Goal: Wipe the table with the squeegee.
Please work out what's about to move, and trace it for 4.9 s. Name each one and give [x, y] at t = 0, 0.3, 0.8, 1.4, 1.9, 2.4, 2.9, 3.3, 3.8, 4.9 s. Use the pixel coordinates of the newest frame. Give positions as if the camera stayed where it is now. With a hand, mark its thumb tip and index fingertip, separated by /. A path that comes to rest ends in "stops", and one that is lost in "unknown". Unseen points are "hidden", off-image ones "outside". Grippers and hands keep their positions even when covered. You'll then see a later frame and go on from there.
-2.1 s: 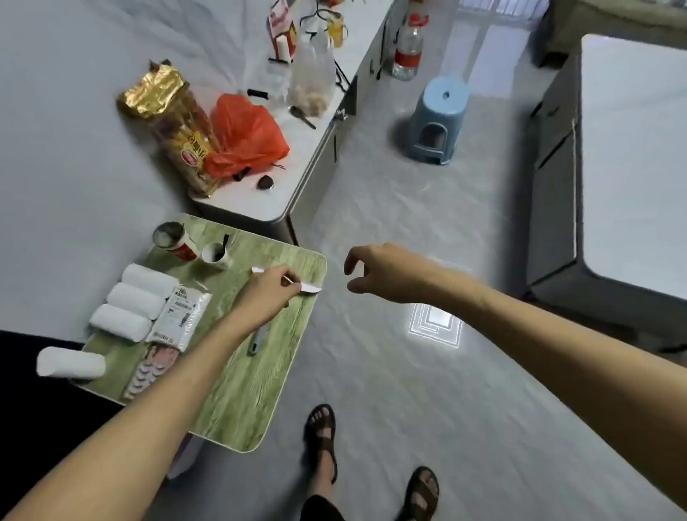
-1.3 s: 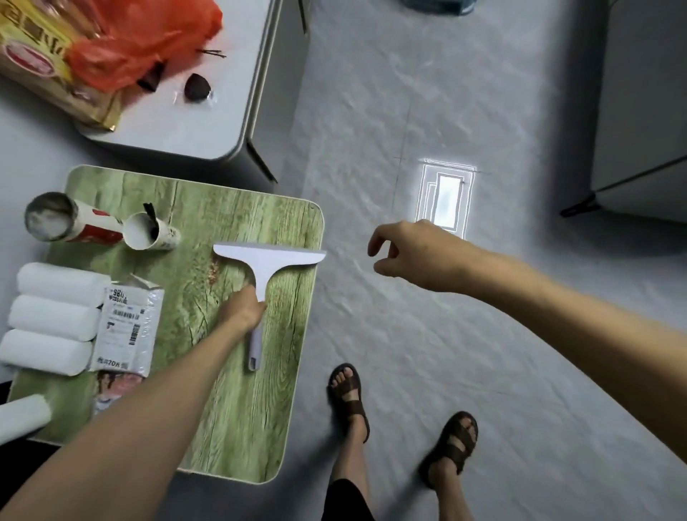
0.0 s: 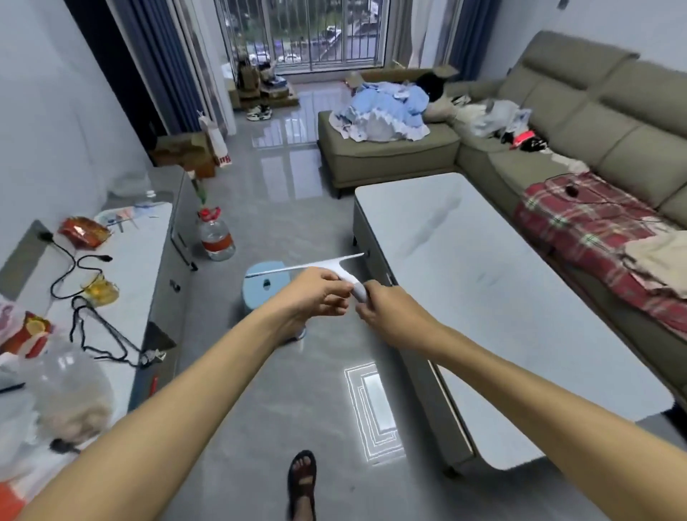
white squeegee with gray handle: [337, 269] [377, 201] [409, 150] [433, 127] [448, 155] [462, 161] [448, 171] [461, 169] [449, 180] [430, 176]
left hand: [352, 282]/[349, 286] [360, 189]/[361, 187] [378, 133]/[387, 133] [399, 121]/[407, 119] [412, 151]/[412, 152] [410, 176]/[415, 177] [410, 177]/[414, 180] [410, 178]/[413, 181] [409, 180]/[413, 182] [403, 175]/[404, 174]
right hand: [361, 297]/[369, 301] [390, 210]/[396, 219] [413, 145]/[415, 157] [433, 132]/[432, 139] [446, 160]/[444, 166] [460, 165]/[462, 166] [446, 177]/[450, 177] [460, 172]/[463, 175] [444, 187]/[450, 188] [431, 184]/[434, 181]

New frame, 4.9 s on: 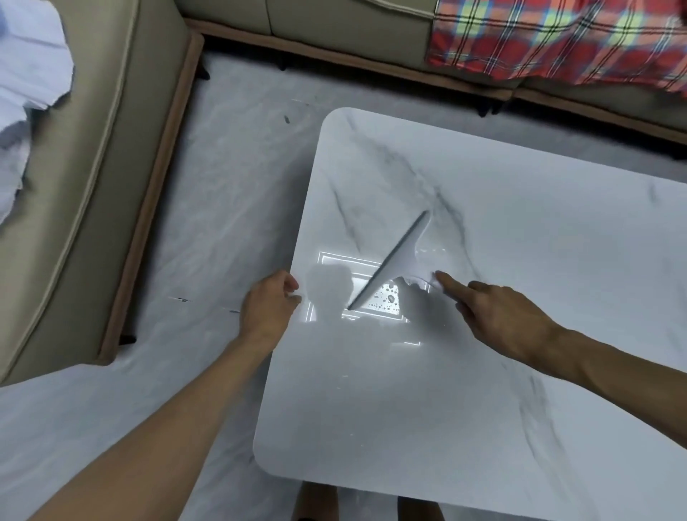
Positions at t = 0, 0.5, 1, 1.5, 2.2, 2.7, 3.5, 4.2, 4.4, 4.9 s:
white squeegee with gray handle: [408, 267] [429, 175] [350, 257] [405, 333] [390, 376] [373, 424] [379, 468] [354, 455] [407, 438] [497, 449]
left hand: [297, 297]/[294, 290] [290, 301]/[286, 306] [275, 319]/[278, 315] [263, 346]/[272, 342] [290, 402]/[293, 403] [255, 434]/[260, 435] [261, 459]/[264, 465] [281, 466]/[268, 442] [331, 459]/[323, 434] [355, 448]/[351, 424]
right hand: [461, 305]/[436, 271] [435, 189]/[435, 187] [389, 289]/[369, 259] [450, 355]/[419, 330] [436, 379]/[409, 367] [414, 431]/[382, 417] [420, 469]/[391, 453] [403, 449]/[377, 436] [460, 438]/[433, 424] [547, 460]/[514, 436]

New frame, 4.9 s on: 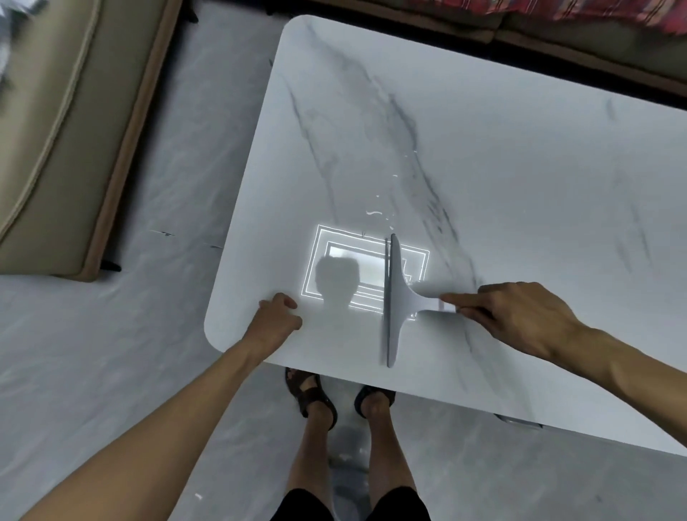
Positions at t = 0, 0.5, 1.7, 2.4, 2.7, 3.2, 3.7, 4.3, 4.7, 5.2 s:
white squeegee with gray handle: [413, 303] [344, 345] [456, 331] [270, 358] [354, 298] [495, 268] [272, 299] [401, 184] [513, 187] [442, 31]
left hand: [294, 323]/[295, 306] [279, 331]/[274, 319] [303, 332]/[304, 315] [233, 315]/[221, 311] [276, 310]/[268, 297] [329, 273]/[330, 281] [226, 267]/[219, 269] [310, 214]/[303, 205] [361, 210]/[352, 197] [368, 196]/[358, 187]
right hand: [455, 306]/[431, 292] [384, 337]/[359, 333] [503, 322]/[481, 317] [310, 342]/[291, 335] [391, 291]/[373, 284] [541, 269]/[517, 258] [311, 287]/[292, 283] [450, 180]/[426, 168] [569, 185]/[544, 181] [469, 58]/[461, 43]

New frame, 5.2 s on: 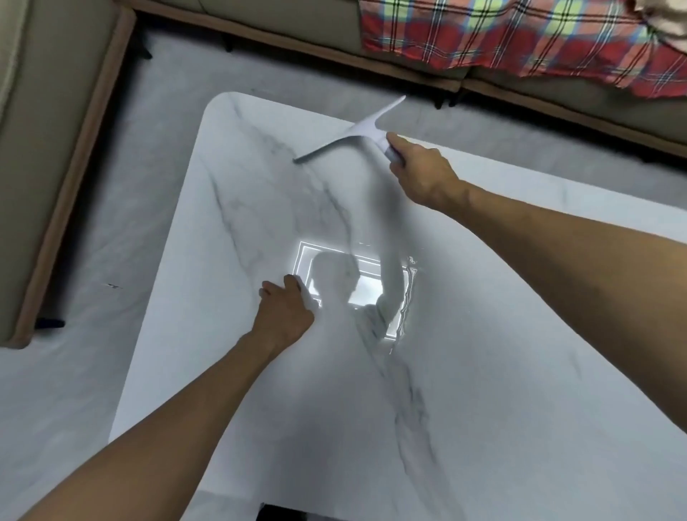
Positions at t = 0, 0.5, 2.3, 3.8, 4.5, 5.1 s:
white squeegee with gray handle: [368, 131] [456, 250] [495, 307] [550, 220] [497, 207] [517, 390]
left hand: [291, 303]/[284, 286] [300, 311]/[295, 295] [302, 319]/[297, 304] [358, 331]/[343, 322] [329, 369]/[324, 362] [349, 441]/[340, 447]
right hand: [396, 163]/[391, 142] [505, 284]/[487, 256] [554, 349]/[532, 314] [537, 284]/[556, 241] [493, 246]/[503, 215] [555, 443]/[542, 402]

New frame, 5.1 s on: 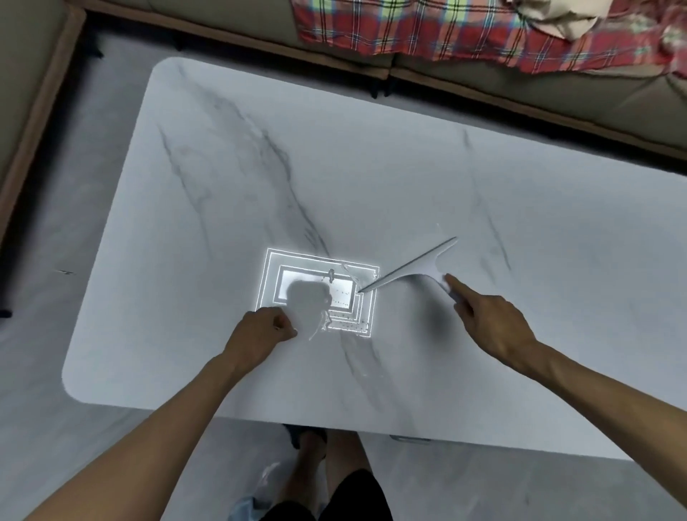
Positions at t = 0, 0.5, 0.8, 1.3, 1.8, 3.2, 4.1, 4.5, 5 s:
white squeegee with gray handle: [428, 267] [269, 394] [271, 350] [433, 306] [347, 354] [335, 414] [429, 382] [411, 408] [504, 360]
left hand: [293, 331]/[285, 335] [213, 357]/[208, 365] [222, 366]/[214, 349] [307, 366]/[305, 355] [239, 364]/[241, 358] [277, 379]/[277, 368] [337, 401]/[334, 373] [371, 431]/[368, 413] [400, 397]/[383, 397]
right hand: [458, 300]/[448, 274] [316, 391]/[290, 372] [317, 346]/[294, 332] [481, 323]/[466, 306] [391, 359]/[372, 338] [377, 414]/[358, 399] [468, 384]/[446, 370] [452, 398]/[432, 387] [554, 358]/[527, 345]

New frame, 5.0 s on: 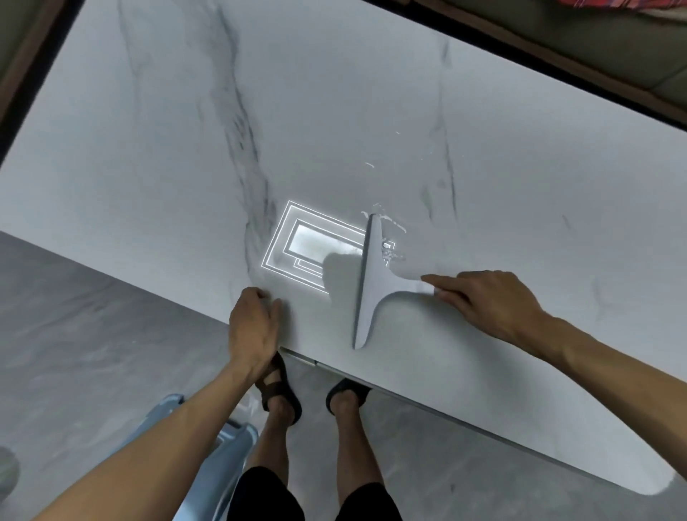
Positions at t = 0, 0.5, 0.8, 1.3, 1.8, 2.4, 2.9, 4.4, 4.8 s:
white squeegee with gray handle: [389, 283] [311, 346] [402, 317] [265, 341] [400, 290] [468, 55] [440, 32] [464, 29] [446, 135]
left hand: [276, 298]/[264, 297] [260, 314]/[249, 313] [269, 321]/[259, 313] [226, 315]/[218, 302] [259, 297]/[262, 297] [323, 182]/[316, 192] [337, 172]/[334, 165] [322, 153]/[323, 161] [317, 187]/[315, 176]
right hand: [440, 288]/[421, 274] [362, 343]/[343, 331] [452, 310]/[429, 298] [307, 329]/[292, 320] [446, 285]/[424, 274] [488, 100]/[487, 70] [464, 79]/[459, 51] [465, 66]/[471, 48] [477, 173]/[465, 137]

